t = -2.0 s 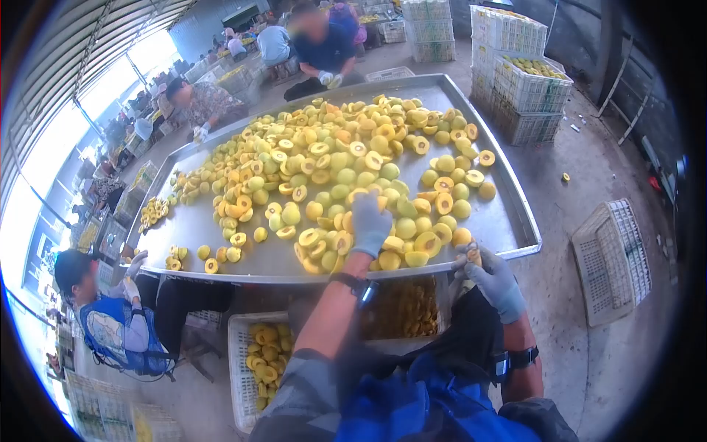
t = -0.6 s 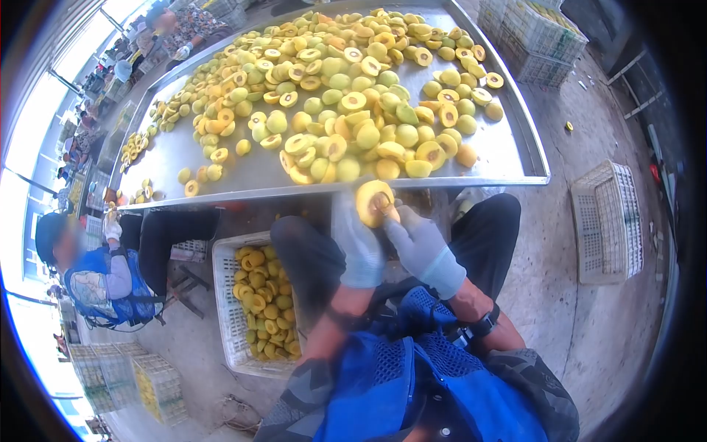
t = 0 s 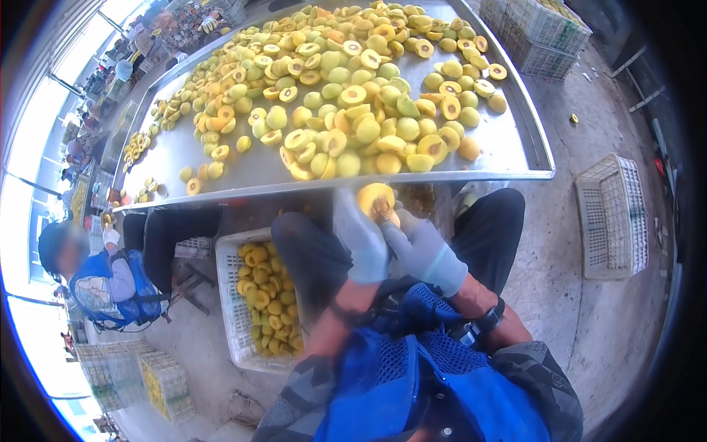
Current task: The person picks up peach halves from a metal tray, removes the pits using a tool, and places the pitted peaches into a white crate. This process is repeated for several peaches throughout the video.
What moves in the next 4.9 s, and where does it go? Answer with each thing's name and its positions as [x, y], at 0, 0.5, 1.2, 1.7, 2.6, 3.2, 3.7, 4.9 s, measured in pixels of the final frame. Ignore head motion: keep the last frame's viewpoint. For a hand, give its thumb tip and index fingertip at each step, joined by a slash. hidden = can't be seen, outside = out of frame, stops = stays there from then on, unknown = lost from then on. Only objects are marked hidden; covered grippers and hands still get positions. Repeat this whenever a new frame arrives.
wooden-handled pitting tool: [390, 214] [391, 223] [398, 232] [400, 226] [413, 215] [379, 209] [394, 213] [395, 221]
yellow peach half: [376, 202] [380, 203] [398, 209] [387, 199] hidden hidden hidden hidden
yellow peach half: [300, 171] [300, 171] [300, 171] [300, 171] [297, 173] [340, 184] [388, 197] [389, 204]
left hand: [339, 191]/[371, 182] [340, 187]/[379, 190] [378, 174]/[408, 196] [363, 168]/[395, 182] [296, 169]/[283, 174] [335, 183]/[332, 170] [359, 183]/[388, 175] [368, 194]/[388, 185]
right hand: [384, 222]/[385, 225] [388, 225]/[388, 254] [409, 222]/[407, 249] [413, 216]/[405, 245] [416, 201]/[404, 223] [382, 213]/[371, 227] [394, 222]/[392, 225] [389, 223]/[387, 238]

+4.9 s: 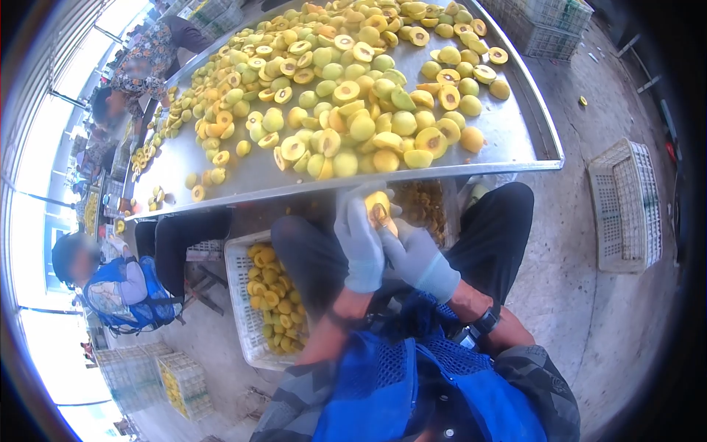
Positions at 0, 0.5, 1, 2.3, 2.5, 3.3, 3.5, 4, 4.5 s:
wooden-handled pitting tool: [388, 224] [388, 227] [381, 231] [395, 220] [404, 217] [375, 215] [378, 210] [379, 210] [379, 219]
yellow peach half: [329, 143] [329, 143] [329, 143] [329, 143] [326, 139] [346, 187] [356, 194] [364, 197] [372, 202]
left hand: [355, 199]/[377, 188] [353, 200]/[379, 192] [355, 195]/[383, 195] [301, 156]/[287, 149] [344, 140]/[323, 143] [337, 186]/[352, 170] [334, 191]/[355, 174] [338, 190]/[361, 179] [350, 191]/[379, 191]
right hand: [380, 228]/[382, 242] [381, 232]/[379, 246] [379, 235]/[382, 268] [401, 204]/[389, 230] [408, 202]/[398, 229] [374, 223]/[378, 238] [377, 216]/[376, 231] [375, 218]/[377, 226] [380, 226]/[373, 247]

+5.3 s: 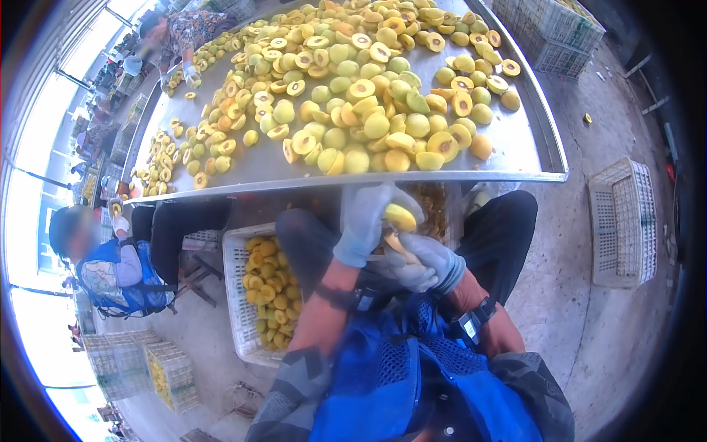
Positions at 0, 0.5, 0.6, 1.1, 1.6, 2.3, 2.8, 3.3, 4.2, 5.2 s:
wooden-handled pitting tool: [397, 244] [410, 225] [405, 225] [406, 226] [413, 229] [404, 206] [402, 213] [397, 226] [404, 214] [407, 210]
yellow peach half: [400, 217] [268, 219] [242, 232] hidden hidden hidden hidden hidden hidden hidden
yellow peach half: [328, 160] [328, 160] [328, 160] [323, 156] [317, 152] [387, 195] [392, 198] [396, 209] [217, 235] hidden
left hand: [388, 186]/[409, 203] [256, 205]/[265, 199] [229, 222]/[235, 218] [328, 152]/[320, 153] [309, 144]/[312, 135] [391, 190]/[394, 175] [370, 187]/[388, 186] [379, 193]/[403, 195] [220, 226]/[217, 227] [348, 156]/[336, 151]
right hand: [405, 229]/[402, 260] [417, 207]/[403, 237] [408, 208]/[398, 230] [414, 206]/[400, 244] [415, 213]/[397, 234] [401, 212]/[400, 220] [397, 216]/[393, 227] [397, 227]/[390, 260] [405, 211]/[403, 237] [404, 214]/[397, 219]

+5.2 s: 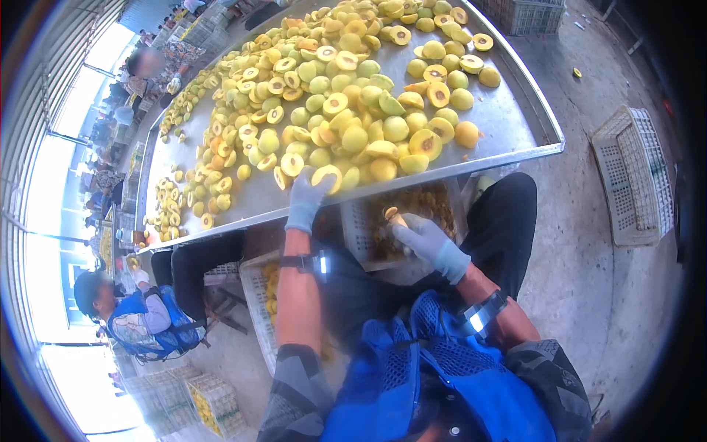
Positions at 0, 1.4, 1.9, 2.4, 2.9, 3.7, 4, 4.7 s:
wooden-handled pitting tool: [397, 220] [384, 227] [382, 232] [381, 233] [379, 238] [380, 264] [382, 263] [385, 233]
yellow peach half: [326, 179] [363, 234] [360, 232] [356, 232] [360, 235] [367, 260] [355, 245] hidden
left hand: [333, 176]/[322, 172] [355, 214]/[364, 194] [340, 210]/[363, 200] [335, 212]/[360, 201] [340, 213]/[360, 207] [352, 214]/[389, 221] [331, 209]/[370, 209] [245, 251]/[245, 247]
right hand: [393, 226]/[389, 230] [381, 237]/[385, 237] [376, 241]/[377, 229] [375, 242]/[376, 236] [372, 245]/[370, 244] [384, 255]/[401, 283] [387, 249]/[397, 282] [385, 229]/[387, 248]

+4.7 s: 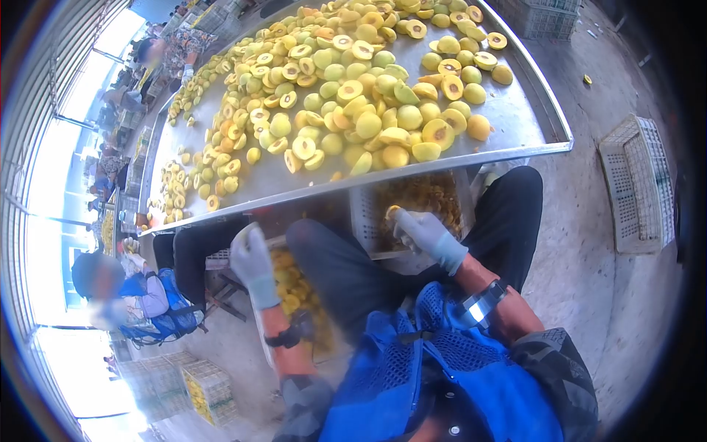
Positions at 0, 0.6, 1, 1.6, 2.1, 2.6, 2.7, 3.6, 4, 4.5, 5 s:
wooden-handled pitting tool: [395, 218] [410, 211] [416, 204] [400, 211] [398, 217] [395, 228] [395, 230] [410, 226] [390, 219] [393, 214] [400, 212]
yellow-green peach half: [361, 165] [364, 158] [366, 154] [380, 198] [380, 204] [382, 210] [385, 213] [246, 252] hidden hidden hidden
yellow peach half: [304, 147] [304, 147] [304, 147] [304, 147] [304, 147] [304, 147] [304, 147] [304, 147] [304, 147] [300, 151] [379, 195]
left hand: [252, 230]/[253, 226] [371, 156]/[350, 163] [374, 154]/[365, 146] [358, 188]/[379, 171] [360, 188]/[383, 179] [360, 190]/[392, 194] [361, 189]/[397, 199] [229, 240]/[236, 241] [292, 153]/[280, 153] [323, 156]/[312, 143] [382, 198]/[376, 172]
right hand: [396, 214]/[396, 233] [412, 206]/[405, 224] [420, 207]/[407, 205] [397, 218]/[396, 214] [391, 226]/[394, 228] [390, 233]/[388, 255] [392, 232]/[391, 260] [414, 202]/[407, 239] [392, 218]/[391, 241] [394, 215]/[390, 231] [403, 221]/[399, 219]

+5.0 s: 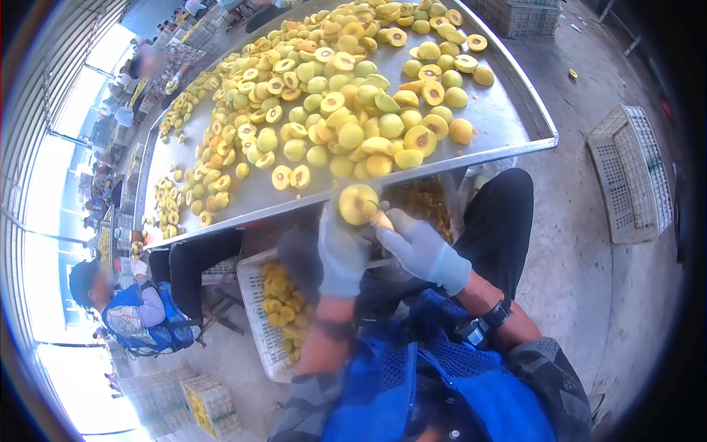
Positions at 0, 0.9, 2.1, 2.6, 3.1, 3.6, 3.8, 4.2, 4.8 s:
wooden-handled pitting tool: [380, 220] [372, 224] [361, 241] [370, 258] [378, 244] [367, 248] [371, 242] [377, 245] [369, 218]
yellow peach half: [358, 204] [355, 214] [348, 223] [366, 233] [254, 251] hidden hidden hidden hidden
yellow peach half: [299, 177] [299, 177] [299, 177] [299, 177] [299, 177] [299, 177] [299, 177] [312, 172] [325, 192]
left hand: [361, 207]/[355, 182] [326, 207]/[354, 195] [323, 213]/[350, 205] [346, 207]/[379, 222] [231, 245]/[246, 235] [248, 230]/[249, 226] [292, 182]/[284, 188] [322, 171]/[310, 172] [345, 202]/[330, 181]
right hand: [383, 228]/[380, 226] [370, 232]/[372, 227] [357, 250]/[365, 258] [374, 250]/[394, 277] [376, 227]/[375, 260] [373, 224]/[360, 261] [373, 223]/[362, 252] [370, 227]/[362, 247] [371, 230]/[368, 226]

